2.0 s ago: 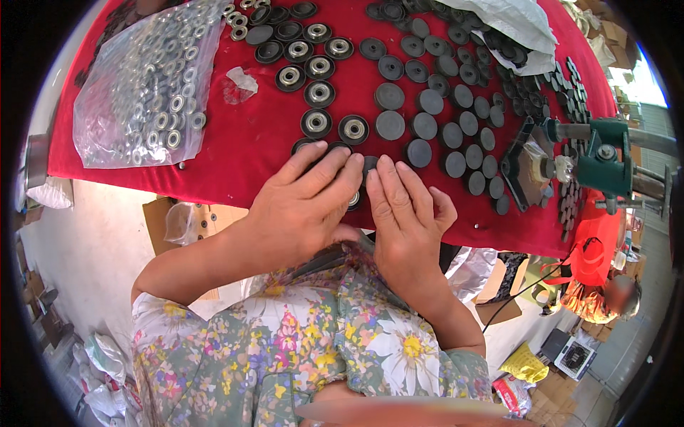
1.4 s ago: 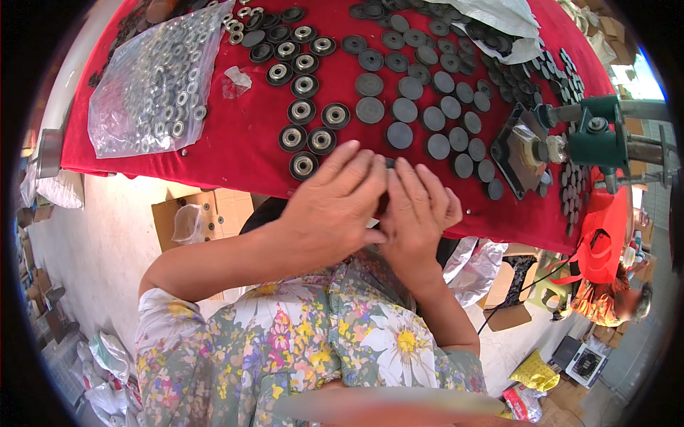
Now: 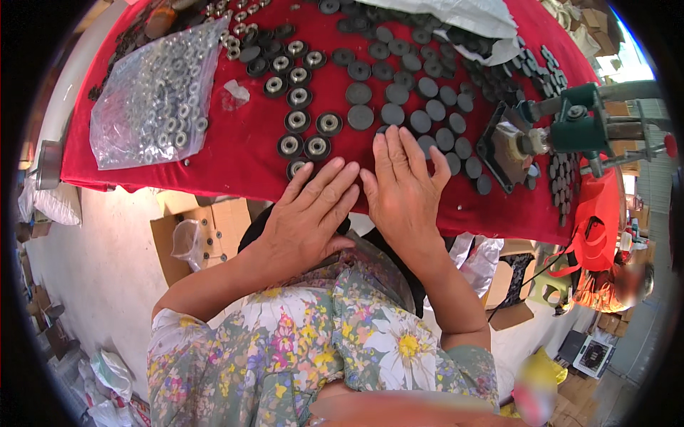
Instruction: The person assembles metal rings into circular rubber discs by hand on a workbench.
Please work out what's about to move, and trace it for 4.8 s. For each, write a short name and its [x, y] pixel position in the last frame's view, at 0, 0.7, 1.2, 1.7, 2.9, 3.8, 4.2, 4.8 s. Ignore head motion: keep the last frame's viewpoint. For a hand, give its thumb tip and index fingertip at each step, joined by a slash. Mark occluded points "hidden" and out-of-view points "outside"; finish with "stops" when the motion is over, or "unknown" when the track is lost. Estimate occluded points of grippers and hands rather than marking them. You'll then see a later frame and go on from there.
rubber disc with metal ring: [348, 176] [368, 167] [363, 177] [363, 177] hidden hidden hidden hidden
black rubber cap disc: hidden [379, 42] [400, 88] [365, 177] hidden hidden hidden [402, 164]
left hand: [344, 251]/[352, 194] [360, 243]/[371, 190] [331, 232]/[337, 185] [336, 232]/[345, 191] [347, 235]/[367, 184] [397, 182]/[377, 121] [401, 150]/[377, 99] [400, 120]/[384, 83]
right hand: [365, 177]/[379, 142] [367, 46]/[369, 30] [395, 93]/[397, 71] [366, 176]/[368, 166] [381, 205]/[382, 172] [402, 183]/[402, 157] [391, 176]/[393, 151] [404, 147]/[407, 118]

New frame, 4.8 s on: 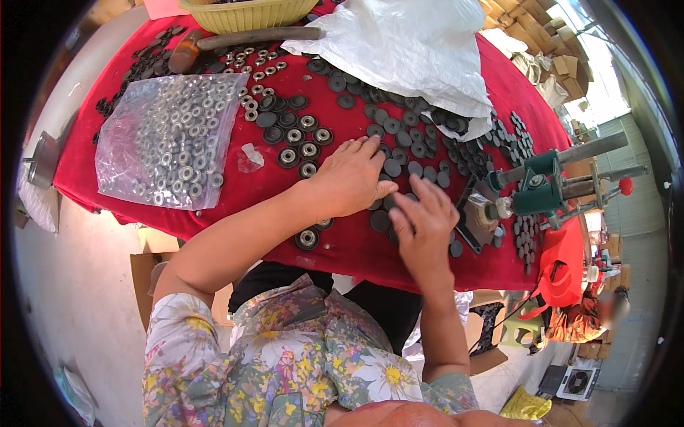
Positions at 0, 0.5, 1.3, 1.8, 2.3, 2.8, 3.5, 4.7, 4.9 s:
black rubber cap disc: hidden hidden [365, 149] [378, 140] [342, 147] [355, 140] [345, 188] [336, 187] [335, 189]
left hand: [390, 191]/[378, 155] [355, 133]/[348, 114] [339, 140]/[337, 129] [353, 141]/[352, 127] [338, 147]/[340, 137] [351, 139]/[352, 130] [356, 105]/[362, 102] [320, 221]/[333, 194] [322, 225]/[334, 192]
right hand: [394, 215]/[398, 190] [391, 119]/[393, 110] [360, 157]/[363, 141] [383, 139]/[382, 138] [388, 140]/[391, 131] [377, 140]/[379, 124] [351, 202]/[352, 192] [343, 213]/[340, 193] [341, 219]/[340, 194]

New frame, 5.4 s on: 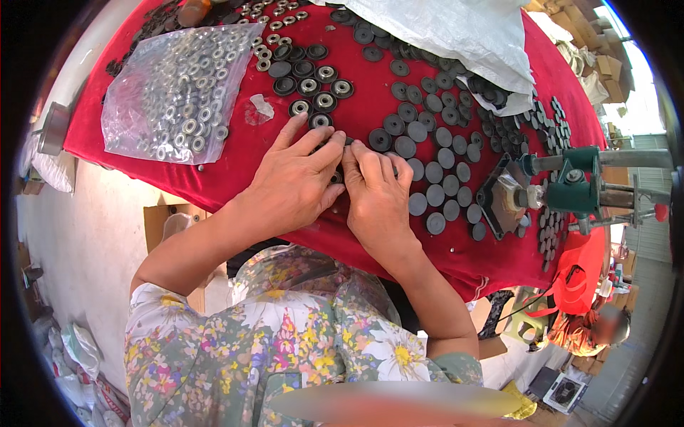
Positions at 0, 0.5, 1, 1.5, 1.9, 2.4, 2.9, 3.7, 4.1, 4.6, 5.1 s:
black rubber cap disc: hidden hidden hidden hidden hidden hidden hidden [386, 58] [370, 110] [338, 176] [337, 172]
left hand: [329, 187]/[344, 145] [342, 203]/[338, 141] [338, 206]/[342, 144] [331, 204]/[341, 143] [358, 213]/[357, 153] [358, 221]/[352, 162] [340, 217]/[331, 164] [338, 216]/[331, 169] [324, 214]/[315, 160] [316, 214]/[315, 168] [333, 224]/[330, 173]
right hand: [348, 185]/[349, 152] [349, 177]/[350, 139] [346, 179]/[349, 142] [347, 179]/[348, 141] [372, 181]/[367, 145] [364, 46]/[359, 30] [395, 65]/[383, 54] [394, 57]/[393, 60] [378, 114]/[378, 109] [345, 194]/[343, 177] [344, 198]/[343, 176]

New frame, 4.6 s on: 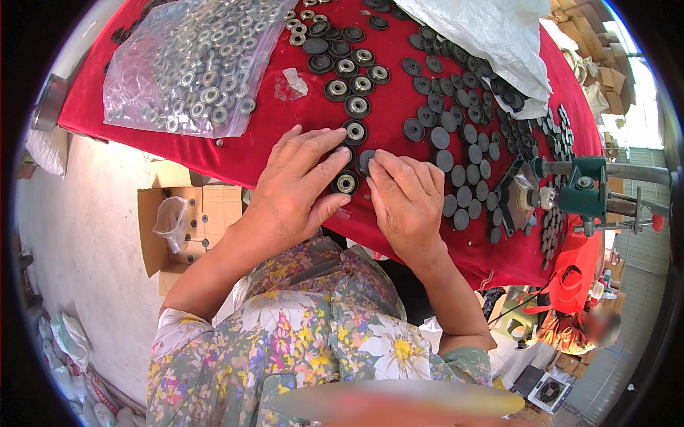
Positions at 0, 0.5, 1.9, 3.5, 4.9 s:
black rubber cap disc: [369, 162] [368, 159] [411, 168] [411, 168] hidden
black rubber cap disc: hidden hidden [380, 24] [348, 187] [376, 179]
left hand: [343, 201]/[348, 151] [359, 211]/[360, 159] [350, 195]/[335, 143] [331, 210]/[338, 184] [376, 230]/[376, 180]
right hand: [373, 182]/[374, 163] [371, 185]/[373, 163] [376, 26]/[382, 18] [362, 210]/[354, 184] [391, 202]/[390, 166]

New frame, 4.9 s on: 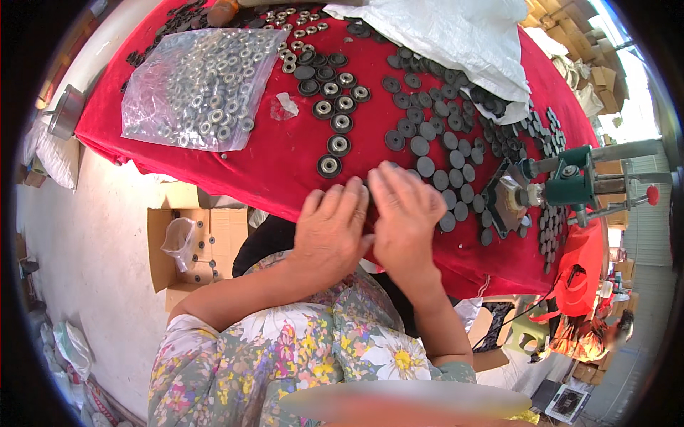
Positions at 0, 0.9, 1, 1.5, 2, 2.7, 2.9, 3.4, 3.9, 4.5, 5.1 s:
black rubber cap disc: [367, 190] [400, 205] [400, 205] [400, 205] [400, 205] hidden hidden hidden hidden hidden hidden
black rubber cap disc: hidden [366, 30] [369, 35] [368, 36] [384, 48] [332, 165] [330, 165] [338, 173] [334, 176] [376, 190] [367, 187]
left hand: [368, 238]/[364, 189] [371, 269]/[384, 221] [371, 268]/[383, 221] [370, 267]/[381, 221] [366, 271]/[381, 228] [326, 226]/[325, 201] [323, 220]/[320, 192] [332, 229]/[332, 176] [329, 236]/[328, 181] [332, 218]/[334, 166] [353, 240]/[362, 189]
right hand: [378, 208]/[375, 174] [362, 34]/[364, 28] [372, 35]/[374, 32] [364, 41]/[371, 45] [384, 45]/[383, 54] [343, 178]/[336, 158] [342, 188]/[332, 161] [348, 209]/[343, 180] [344, 214]/[339, 180] [387, 180]/[378, 154] [369, 221]/[370, 192]

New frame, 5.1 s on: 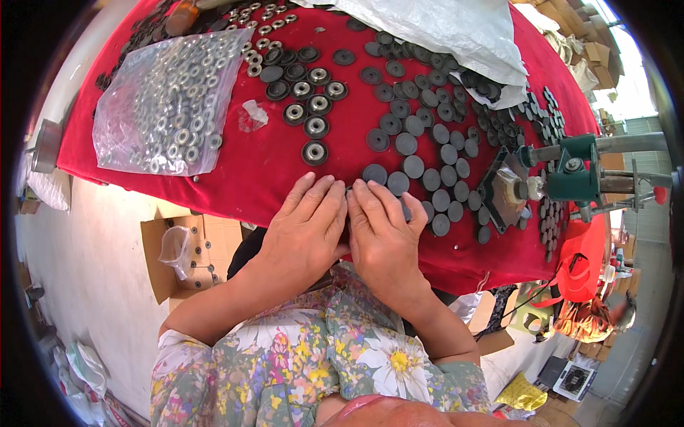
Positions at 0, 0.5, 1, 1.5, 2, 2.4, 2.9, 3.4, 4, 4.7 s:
black rubber cap disc: [351, 192] [353, 199] [365, 194] [362, 198] hidden hidden hidden hidden hidden hidden
black rubber cap disc: hidden hidden hidden [364, 103] [315, 149] [312, 148] [314, 145] [317, 145] [317, 145] [358, 183]
left hand: [341, 248]/[344, 195] [335, 256]/[343, 200] [356, 268]/[370, 217] [325, 228]/[325, 176] [313, 218]/[308, 171] [310, 212]/[305, 161] [312, 218]/[317, 159] [318, 216]/[322, 158] [332, 230]/[318, 156] [360, 239]/[352, 178]
right hand: [356, 228]/[354, 196] [365, 198]/[362, 170] [372, 49]/[371, 41] [376, 104]/[368, 95] [333, 168]/[320, 147] [333, 176]/[319, 150] [342, 191]/[322, 161] [350, 178]/[319, 157] [341, 184]/[325, 156] [403, 66]/[399, 53]

